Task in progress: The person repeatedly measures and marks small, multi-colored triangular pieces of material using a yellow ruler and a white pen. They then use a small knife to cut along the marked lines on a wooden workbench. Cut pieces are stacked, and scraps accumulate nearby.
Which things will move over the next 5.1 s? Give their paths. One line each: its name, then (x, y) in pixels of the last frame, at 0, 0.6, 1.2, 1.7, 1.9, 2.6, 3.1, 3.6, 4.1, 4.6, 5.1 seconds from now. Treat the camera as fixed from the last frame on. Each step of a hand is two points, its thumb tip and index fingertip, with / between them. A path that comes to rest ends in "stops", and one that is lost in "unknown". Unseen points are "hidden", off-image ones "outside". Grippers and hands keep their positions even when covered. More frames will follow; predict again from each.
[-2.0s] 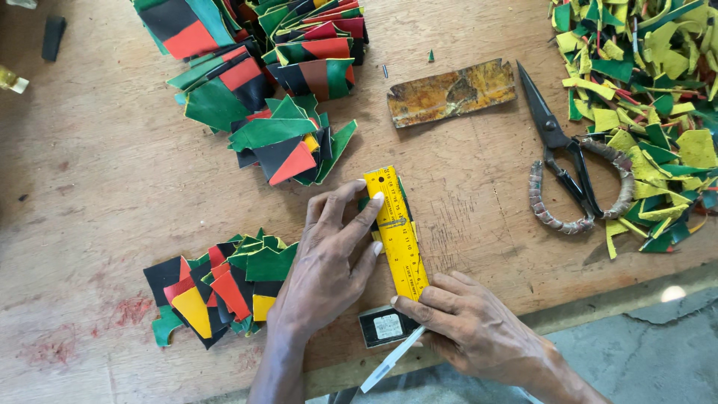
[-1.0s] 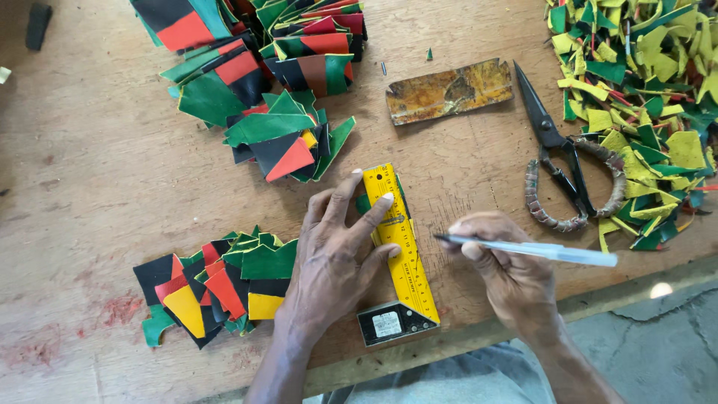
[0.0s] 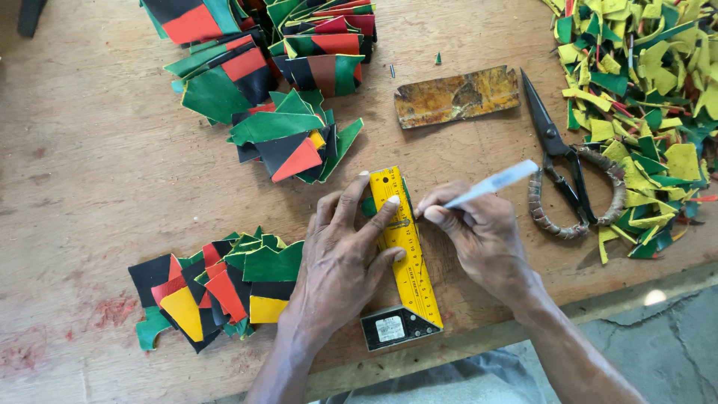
yellow try-square ruler: (404, 249) (402, 249) (448, 240) (498, 224) (497, 215) (498, 206) (500, 207) (503, 203) (503, 204) (464, 217) (420, 239)
white pen: (477, 191) (473, 173) (410, 308) (463, 292) (459, 281) (462, 272) (462, 279) (479, 308) (479, 310) (478, 361) (449, 362)
green, black and yellow striped piece: (406, 209) (406, 210) (397, 217) (393, 221) (361, 192) (282, 143) stops
green, black and yellow piece with wide notched green end: (270, 287) (270, 287) (270, 287) (270, 287) (275, 285) (293, 275) (368, 242) (370, 228) (396, 229) (410, 212) (426, 203)
left hand: (400, 257)/(394, 205) (399, 258)/(393, 205) (389, 251)/(370, 184) (381, 235)/(373, 201) (338, 208)/(330, 180) (288, 279)/(286, 254) (371, 213)/(357, 201) (373, 282)/(351, 171) (369, 280)/(379, 194) (400, 263)/(402, 209) (397, 247)/(404, 199)
right hand: (426, 214)/(425, 206) (422, 197)/(420, 189) (426, 316)/(422, 271) (461, 324)/(467, 263) (459, 308)/(466, 257) (464, 303)/(468, 250) (467, 300)/(470, 250) (467, 298)/(474, 246) (468, 295)/(476, 247) (454, 325)/(447, 278) (429, 338)/(413, 291)

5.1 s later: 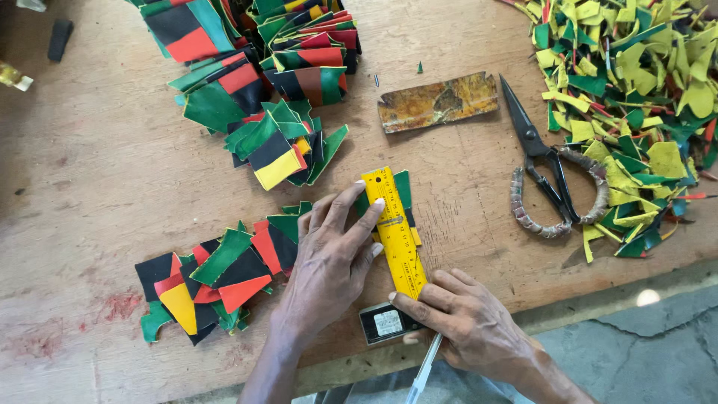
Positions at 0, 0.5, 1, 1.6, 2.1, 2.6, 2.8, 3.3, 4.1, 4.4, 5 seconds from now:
yellow try-square ruler: (398, 244) (400, 240) (401, 240) (400, 240) (397, 242) (396, 243) (396, 243) (395, 243) (486, 216) stops
white pen: (426, 365) (424, 363) (427, 361) (529, 256) (496, 234) (462, 182) (454, 161) (463, 156) (464, 297) (466, 300) (465, 304)
green, black and yellow piece with wide notched green end: (406, 209) (402, 205) (404, 203) (404, 202) (403, 204) (402, 204) (401, 204) (400, 203) (396, 227) (398, 228) (393, 232)
left hand: (377, 251)/(382, 205) (374, 251)/(384, 205) (384, 253)/(386, 206) (395, 258)/(391, 204) (394, 261)/(388, 207) (394, 261)/(386, 208) (393, 261)/(387, 206) (389, 261)/(384, 208) (392, 260)/(368, 177) (382, 257)/(373, 181) (400, 270)/(381, 211)
right hand: (409, 341)/(392, 295) (411, 338)/(393, 290) (409, 341)/(394, 292) (456, 256)/(462, 243) (433, 248)/(440, 236) (417, 217)/(423, 205) (407, 200)/(414, 190) (396, 163)/(404, 159) (463, 317)/(459, 265) (464, 313)/(462, 262) (469, 304)/(462, 258)

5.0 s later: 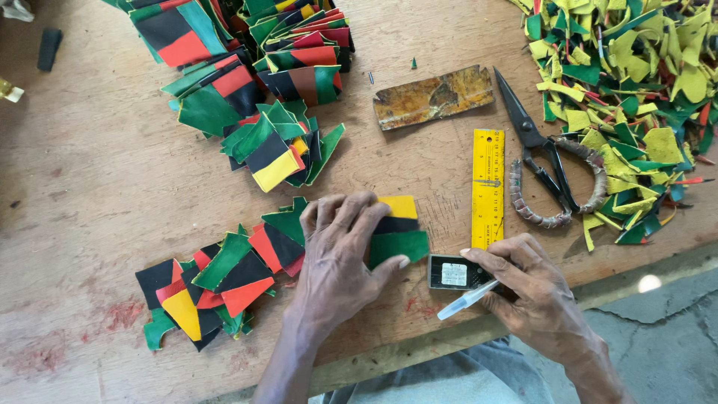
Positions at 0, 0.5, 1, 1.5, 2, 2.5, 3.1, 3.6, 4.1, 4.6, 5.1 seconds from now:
yellow try-square ruler: (487, 204) (425, 229) (402, 240) (402, 241) (403, 240) (403, 242) (405, 243) (403, 242) (403, 241) (403, 242) (483, 217)
white pen: (470, 297) (419, 349) (401, 355) (400, 357) (400, 359) (468, 334) (505, 280) (501, 253) (490, 216) (400, 274) (459, 292)
green, black and yellow piece with wide notched green end: (396, 228) (389, 220) (413, 218) (414, 220) (415, 220) (414, 220) (416, 222) (415, 221) (415, 220) (384, 229) (392, 220)
left hand: (404, 266)/(384, 207) (382, 242)/(374, 192) (380, 240)/(385, 195) (379, 240)/(386, 193) (383, 241)/(388, 197) (400, 252)/(383, 195) (402, 255)/(385, 197) (402, 252)/(384, 197) (402, 252)/(384, 197) (382, 237)/(372, 187) (377, 241)/(361, 191)
right hand: (474, 297)/(466, 252) (442, 331)/(418, 289) (428, 337)/(400, 297) (428, 339)/(397, 297) (426, 341)/(398, 297) (440, 321)/(435, 300) (469, 286)/(447, 273) (451, 251)/(447, 240) (437, 222)/(431, 220) (415, 270)/(383, 244) (468, 291)/(459, 262)

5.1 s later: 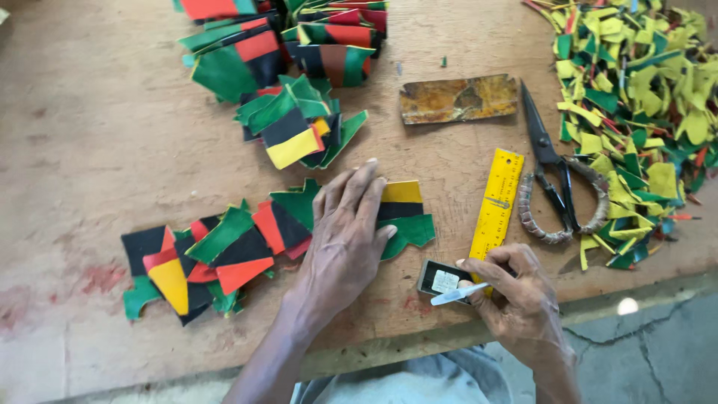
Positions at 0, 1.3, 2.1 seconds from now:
green, black and yellow piece with wide notched green end: (403, 214) (295, 123) (295, 123)
green, black and red striped piece: (294, 219) (300, 221) (391, 212)
left hand: (388, 233)/(379, 181) (294, 236)/(271, 195) (393, 235)/(381, 195)
right hand: (469, 292)/(465, 263) (450, 306)/(460, 256) (463, 303)/(466, 254)

